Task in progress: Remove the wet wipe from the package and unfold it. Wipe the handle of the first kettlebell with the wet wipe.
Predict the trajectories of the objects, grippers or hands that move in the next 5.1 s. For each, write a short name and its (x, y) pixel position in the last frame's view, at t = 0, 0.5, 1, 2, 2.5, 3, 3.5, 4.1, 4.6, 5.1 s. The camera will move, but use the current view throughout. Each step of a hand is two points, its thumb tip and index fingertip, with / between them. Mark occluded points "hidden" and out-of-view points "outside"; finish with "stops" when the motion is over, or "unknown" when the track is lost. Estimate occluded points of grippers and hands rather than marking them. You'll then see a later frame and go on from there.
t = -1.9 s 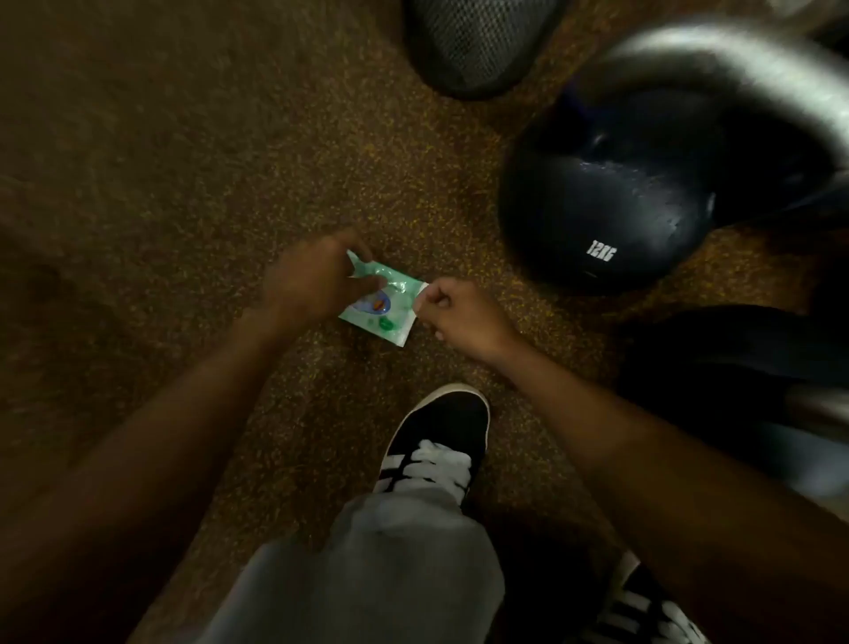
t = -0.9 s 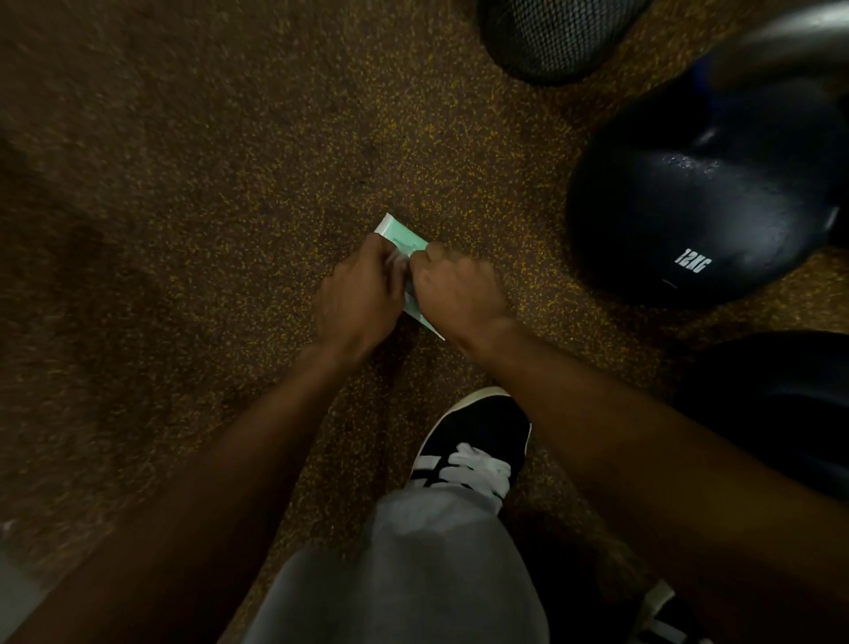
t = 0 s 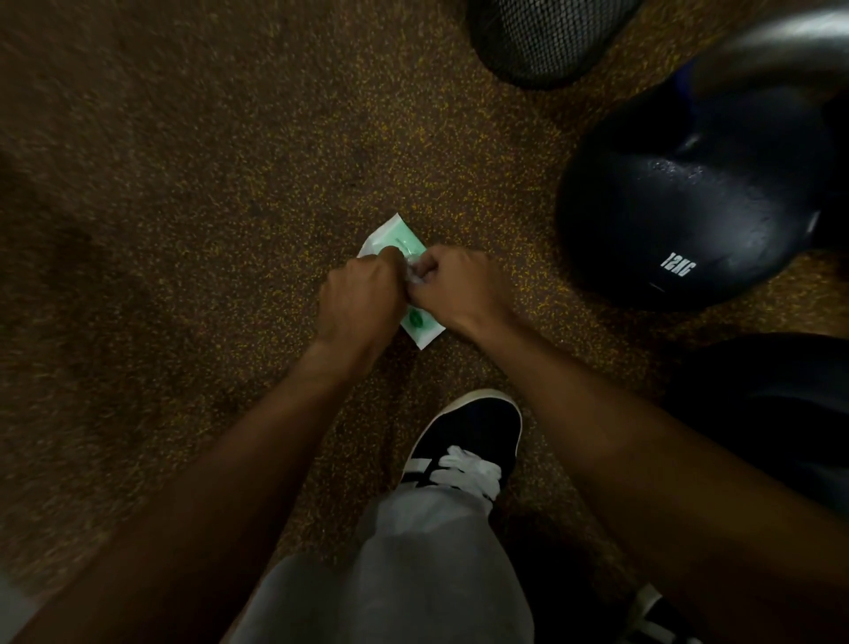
green wet wipe package: (406, 279) (406, 282) (412, 269) (443, 290) stops
white wet wipe: hidden (408, 282) (465, 273) (636, 321) outside outside outside outside outside outside
left hand: (399, 267)/(391, 269) (391, 255)/(386, 267) (416, 298)/(419, 244) (669, 276)/(639, 238) outside outside outside outside outside outside
right hand: (402, 276)/(415, 266) (408, 288)/(421, 289) (468, 262)/(485, 259) (644, 292)/(647, 238) outside outside outside outside outside outside

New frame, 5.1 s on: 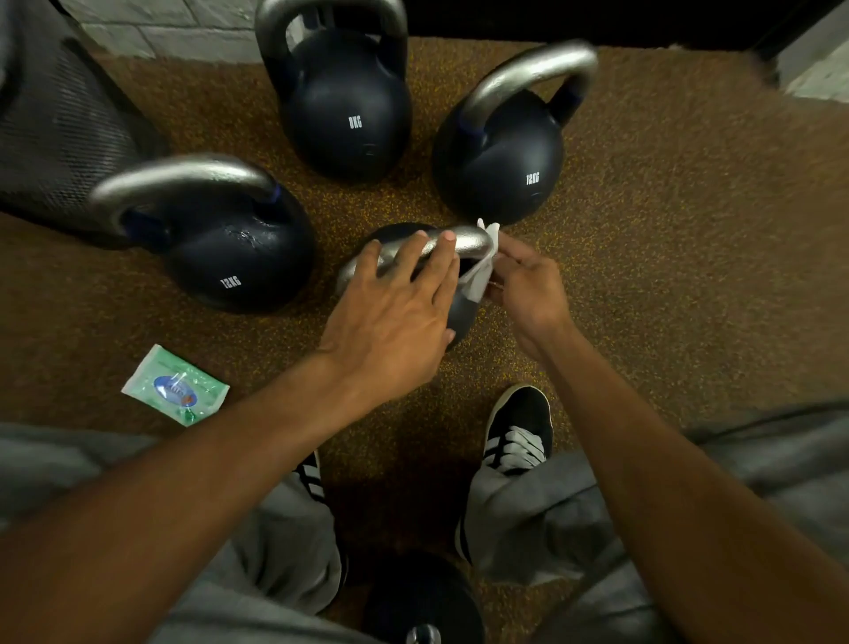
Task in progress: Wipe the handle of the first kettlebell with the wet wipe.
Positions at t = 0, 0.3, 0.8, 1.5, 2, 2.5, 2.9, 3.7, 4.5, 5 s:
white wet wipe: (483, 263) (485, 251) (483, 249) (482, 250) (480, 242) (482, 245) (477, 237) (485, 251) stops
right hand: (500, 259)/(472, 240) (492, 245)/(464, 225) (497, 243)/(474, 221) (468, 270)/(483, 222) (469, 259)/(483, 216) (476, 259)/(481, 218) (483, 255)/(461, 221) (502, 228)/(474, 221) (502, 235)/(477, 209) (495, 267)/(494, 225)

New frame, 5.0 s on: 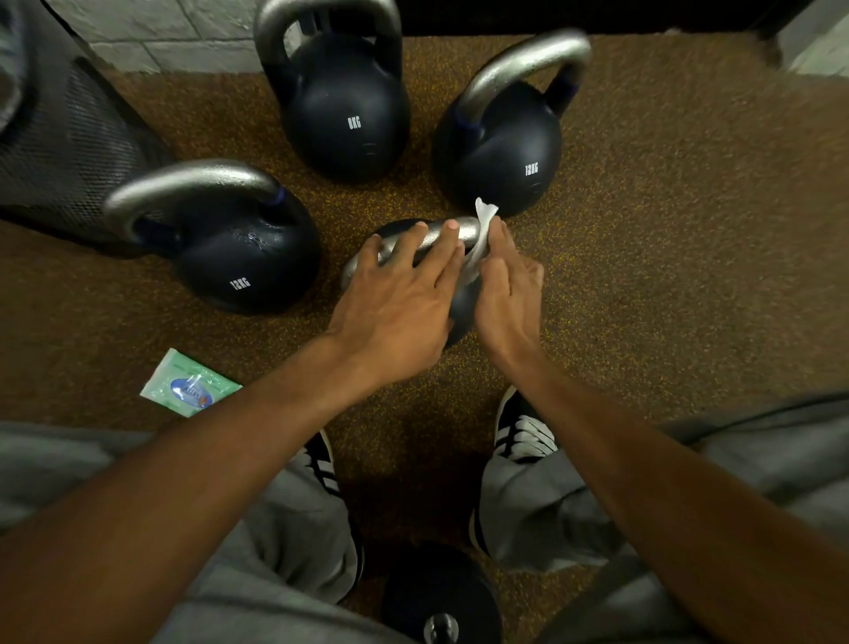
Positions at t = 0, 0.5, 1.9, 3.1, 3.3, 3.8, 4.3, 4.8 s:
white wet wipe: (482, 235) (481, 228) (474, 224) (479, 234) (473, 237) (450, 211) (468, 227) (457, 219)
left hand: (453, 312)/(459, 230) (451, 314)/(456, 233) (451, 315)/(457, 229) (448, 312)/(456, 228) (442, 306)/(457, 229) (437, 306)/(456, 228) stops
right hand: (496, 255)/(493, 215) (493, 226)/(467, 231) (468, 251)/(478, 205) (488, 202)/(453, 216) (501, 235)/(480, 216) (474, 201)/(461, 200) (490, 230)/(476, 208) (478, 232)/(469, 215)

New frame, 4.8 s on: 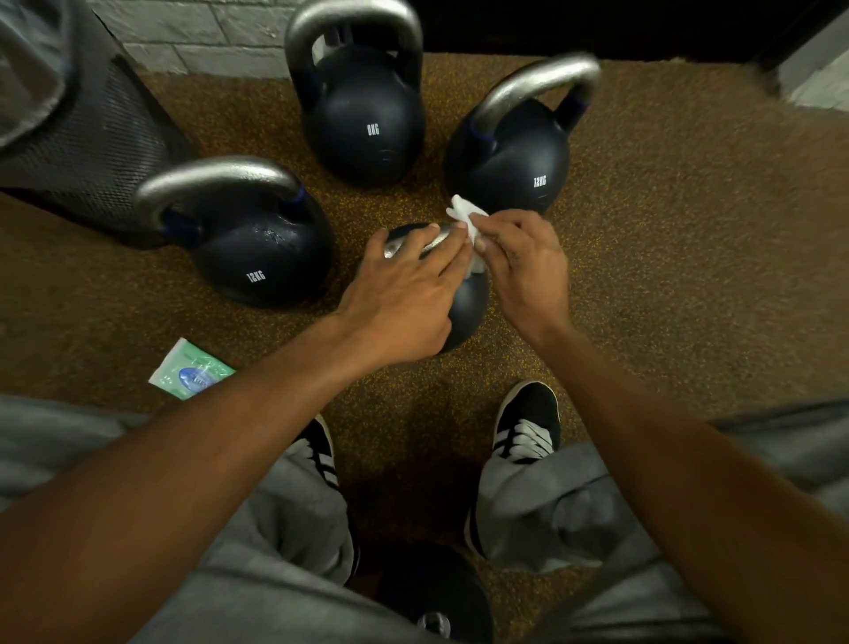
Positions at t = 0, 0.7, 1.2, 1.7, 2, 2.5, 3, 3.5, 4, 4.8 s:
white wet wipe: (468, 223) (479, 235) (496, 240) (492, 231) (465, 219) (487, 237) (473, 252) (475, 260) (469, 260) (477, 266)
left hand: (445, 308)/(465, 229) (446, 310)/(465, 229) (442, 308)/(464, 231) (445, 301)/(469, 229) (448, 300)/(469, 228) (444, 280)/(463, 216) (415, 301)/(441, 234) (421, 311)/(443, 235) (427, 313)/(452, 235) (427, 321)/(455, 235)
right hand: (488, 236)/(480, 219) (501, 245)/(488, 214) (513, 243)/(493, 223) (508, 238)/(495, 220) (492, 228)/(479, 207) (501, 255)/(502, 218) (515, 251)/(455, 246) (532, 252)/(456, 248) (520, 245)/(448, 242) (521, 258)/(457, 251)

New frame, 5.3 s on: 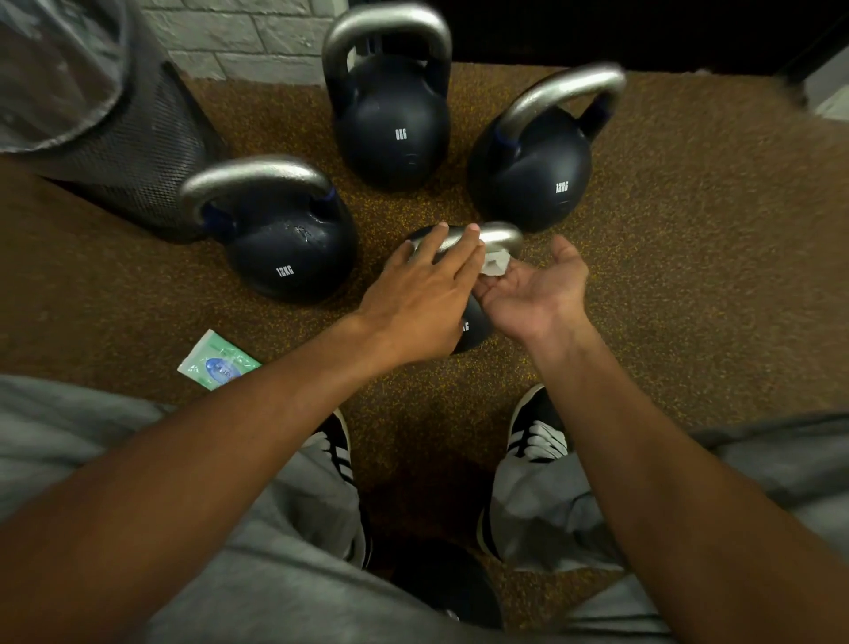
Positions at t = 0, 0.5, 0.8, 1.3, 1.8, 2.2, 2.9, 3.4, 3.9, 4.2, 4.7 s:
white wet wipe: (495, 262) (492, 204) (471, 219) (466, 222) (483, 228) (483, 259) (483, 257) (498, 229) (499, 233) (529, 235) (478, 266)
left hand: (461, 317)/(480, 234) (460, 305)/(465, 231) (441, 259)/(448, 208) (440, 254)/(449, 210) (451, 287)/(456, 226) (450, 284)/(456, 226) (449, 284)/(453, 223) (453, 283)/(456, 227) (448, 281)/(454, 226) (453, 283)/(454, 227) (444, 279)/(455, 226)
right hand: (556, 237)/(482, 249) (487, 231)/(496, 216) (497, 219)/(486, 211) (491, 237)/(475, 216) (495, 224)/(477, 222) (480, 197)/(476, 225) (474, 191)/(473, 221) (515, 206)/(484, 227) (502, 280)/(510, 227) (494, 237)/(471, 229) (538, 267)/(477, 251)

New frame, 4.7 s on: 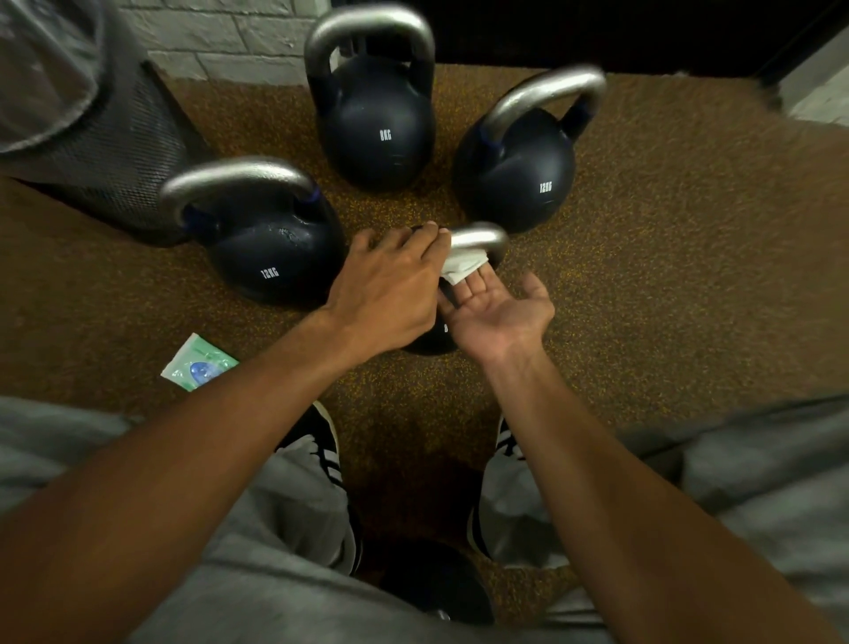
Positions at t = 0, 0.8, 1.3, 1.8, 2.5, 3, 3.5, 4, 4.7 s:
white wet wipe: (463, 266) (465, 259) (464, 241) (453, 235) (475, 242) (467, 237) (475, 232) (468, 227) (450, 239)
left hand: (429, 279)/(439, 226) (431, 274)/(440, 224) (463, 302)/(466, 276) (469, 295)/(462, 225) (463, 244)/(467, 212) (475, 285)/(465, 224) (477, 277)/(456, 211) (480, 280)/(453, 214) (482, 306)/(456, 240)
right hand: (522, 266)/(462, 251) (504, 267)/(461, 252) (515, 250)/(459, 249) (525, 258)/(508, 261) (512, 277)/(506, 221) (510, 277)/(508, 221) (504, 281)/(501, 222) (479, 303)/(505, 223) (476, 293)/(503, 224)

